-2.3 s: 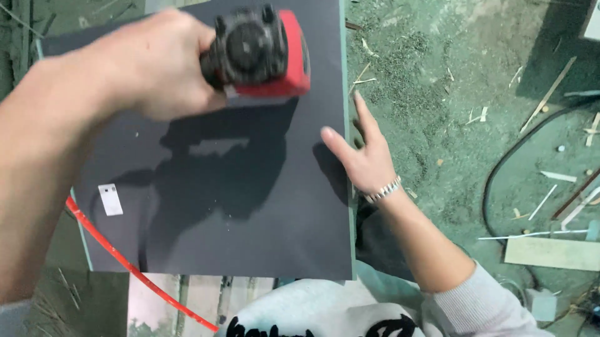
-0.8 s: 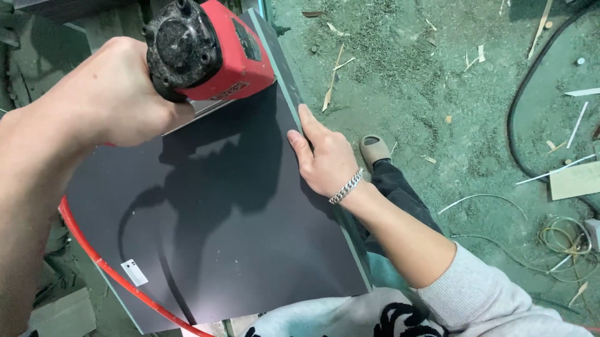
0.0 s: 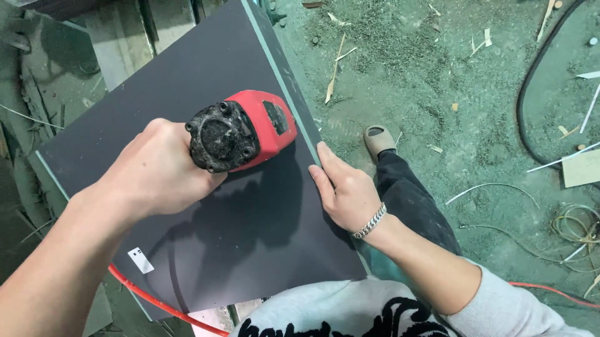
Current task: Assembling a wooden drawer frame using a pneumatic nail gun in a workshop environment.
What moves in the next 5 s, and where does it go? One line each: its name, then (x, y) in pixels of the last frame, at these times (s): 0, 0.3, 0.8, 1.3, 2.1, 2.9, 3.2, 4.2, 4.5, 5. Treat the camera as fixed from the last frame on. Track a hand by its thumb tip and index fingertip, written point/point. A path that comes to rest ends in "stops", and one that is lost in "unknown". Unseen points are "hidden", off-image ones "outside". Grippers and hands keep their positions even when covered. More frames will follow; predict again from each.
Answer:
red pneumatic nail gun: (239, 136) (237, 133) (274, 217) (265, 209) (295, 278) (287, 267) (317, 298) outside outside outside
dark gray wooden drawer: (197, 159) (200, 163) (193, 161) (196, 160) (198, 163) (195, 178) stops
left hand: (211, 171)/(184, 171) (216, 172)/(185, 170) (230, 244)/(238, 237) (238, 238)/(228, 238) (262, 306)/(265, 290) (266, 311)/(266, 245) outside/(326, 309) outside outside outside
right hand: (315, 172)/(319, 145) (314, 173)/(320, 145) (332, 215)/(337, 187) (328, 215)/(333, 180) (345, 257)/(356, 208) (361, 235)/(361, 213) (371, 273)/(356, 282) outside outside outside

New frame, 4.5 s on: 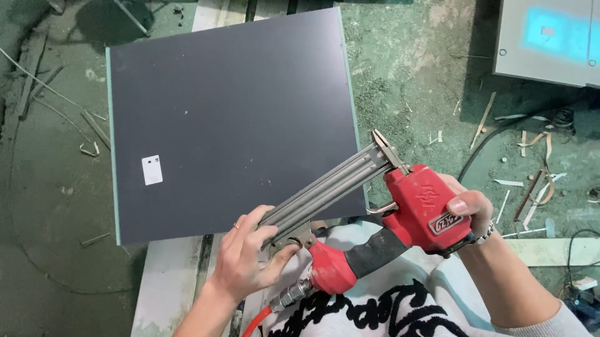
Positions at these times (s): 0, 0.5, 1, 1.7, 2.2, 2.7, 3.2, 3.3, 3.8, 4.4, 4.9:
red pneumatic nail gun: (375, 225) (392, 238) (450, 205) (257, 158) (145, 86) (88, 21) (90, 31) (90, 30) (94, 37) (113, 11) (124, 14)
dark gray wooden drawer: (234, 129) (234, 129) (234, 129) (234, 129) (253, 150) (253, 158) (249, 159) (249, 158) (249, 157) stops
left hand: (298, 249)/(274, 231) (247, 259)/(258, 277) (330, 207)/(335, 183) (282, 187)/(255, 177) (172, 99)/(162, 104) (87, 35)/(95, 40) (91, 44)/(83, 54) (89, 45)/(86, 54) (92, 59)/(80, 59) (119, 40)/(105, 33) (131, 41)/(119, 38)
right hand: (450, 205)/(412, 193) (464, 220)/(416, 204) (514, 168)/(464, 167) (291, 61)/(294, 72) (294, 39)/(291, 38) (185, 45)/(189, 51) (185, 45)/(187, 51) (185, 45)/(188, 52) (186, 43)/(187, 48) (222, 41)/(215, 42) (224, 40)/(217, 42)

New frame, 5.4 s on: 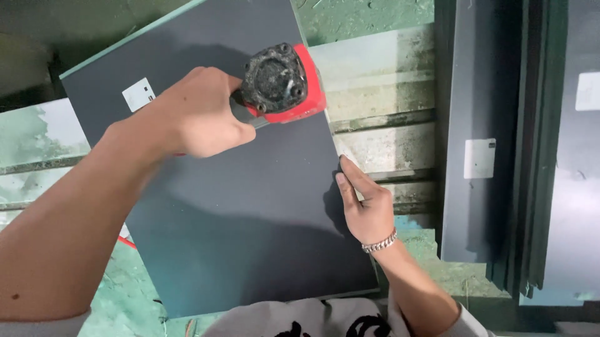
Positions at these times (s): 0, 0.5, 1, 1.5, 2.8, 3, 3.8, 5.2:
red pneumatic nail gun: (275, 87) (279, 95) (290, 134) (306, 173) (320, 236) (318, 232) (332, 285) (52, 198)
dark gray wooden drawer: (230, 164) (232, 170) (224, 182) (227, 177) (233, 177) (232, 178) (244, 188) (245, 162)
left hand: (232, 130)/(231, 127) (239, 135)/(220, 125) (241, 172)/(248, 169) (259, 207)/(259, 203) (287, 262)/(267, 259) (290, 258)/(272, 271) (305, 310)/(292, 320) (76, 205)/(48, 199)
right hand: (339, 181)/(343, 160) (342, 182)/(344, 162) (347, 201)/(349, 181) (349, 209)/(352, 188) (366, 265)/(368, 246) (368, 265)/(369, 251) (374, 289)/(375, 278) (304, 147)/(341, 139)

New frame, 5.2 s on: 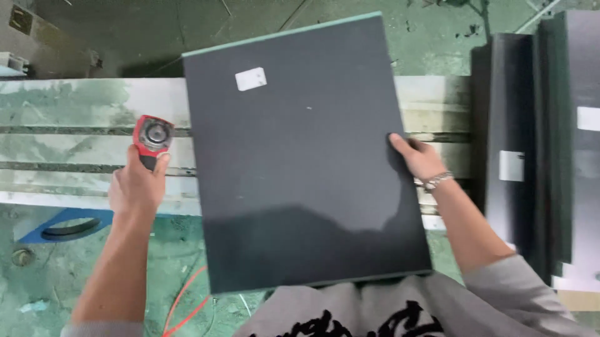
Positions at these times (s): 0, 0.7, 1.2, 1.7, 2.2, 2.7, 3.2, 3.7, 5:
red pneumatic nail gun: (151, 145) (134, 156) (134, 156) (134, 156) (134, 156) (134, 156) (147, 152) (222, 40) (502, 58)
dark gray wooden drawer: (305, 159) (320, 164) (307, 169) (285, 108) (296, 130) (332, 162) (333, 161) (323, 160) (321, 157)
left hand: (167, 157)/(141, 148) (172, 227)/(167, 221) unknown
right hand: (387, 136)/(404, 144) (374, 71)/(400, 53) outside/(376, 17) outside (464, 232)/(456, 228) (457, 263)/(451, 247) (476, 258)/(484, 258) (458, 154)/(457, 157) (455, 154)/(445, 156)

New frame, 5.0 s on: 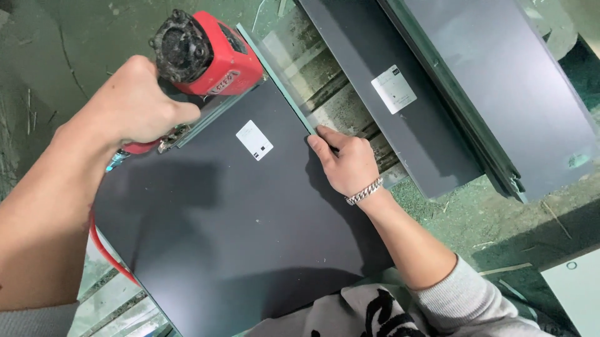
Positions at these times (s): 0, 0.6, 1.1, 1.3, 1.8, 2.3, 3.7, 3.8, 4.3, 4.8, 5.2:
red pneumatic nail gun: (202, 73) (219, 102) (249, 131) (249, 129) (256, 147) (290, 211) (327, 254) (334, 258) (340, 262) (311, 251) (99, 275)
dark gray wooden drawer: (239, 197) (241, 195) (234, 196) (235, 194) (232, 195) (227, 187) (228, 186) (228, 188) (229, 189) (222, 194) (222, 206)
left hand: (179, 115)/(155, 99) (212, 149)/(193, 145) (241, 171)/(211, 157) (242, 172)/(209, 152) (250, 176)/(221, 195) (263, 247)/(255, 239) (296, 286)/(301, 273) (300, 291)/(312, 277) (312, 291)/(313, 288) (290, 286)/(280, 277) (128, 288)/(112, 291)
right hand: (311, 140)/(317, 134) (311, 141)/(319, 133) (315, 146)/(322, 136) (315, 147)/(322, 137) (325, 161)/(333, 150) (355, 197)/(361, 184) (384, 247)/(384, 224) (384, 247)/(384, 224) (384, 248)/(383, 225) (385, 252)/(385, 224) (391, 271)/(389, 230)

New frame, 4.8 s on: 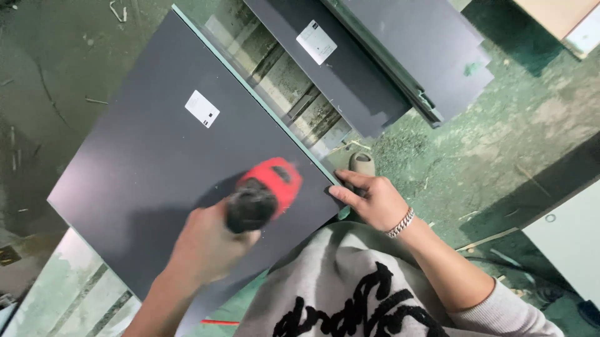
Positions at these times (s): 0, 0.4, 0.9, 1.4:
red pneumatic nail gun: (261, 197) (77, 269) (96, 282) hidden
dark gray wooden drawer: (187, 173) (189, 186) (201, 184) (196, 185)
left hand: (246, 233)/(238, 229) (107, 282)/(92, 288) (114, 278)/(85, 280) (68, 162)/(63, 147)
right hand: (335, 194)/(337, 173) (346, 215)/(342, 180) (322, 210)/(330, 198) (240, 275)/(264, 259)

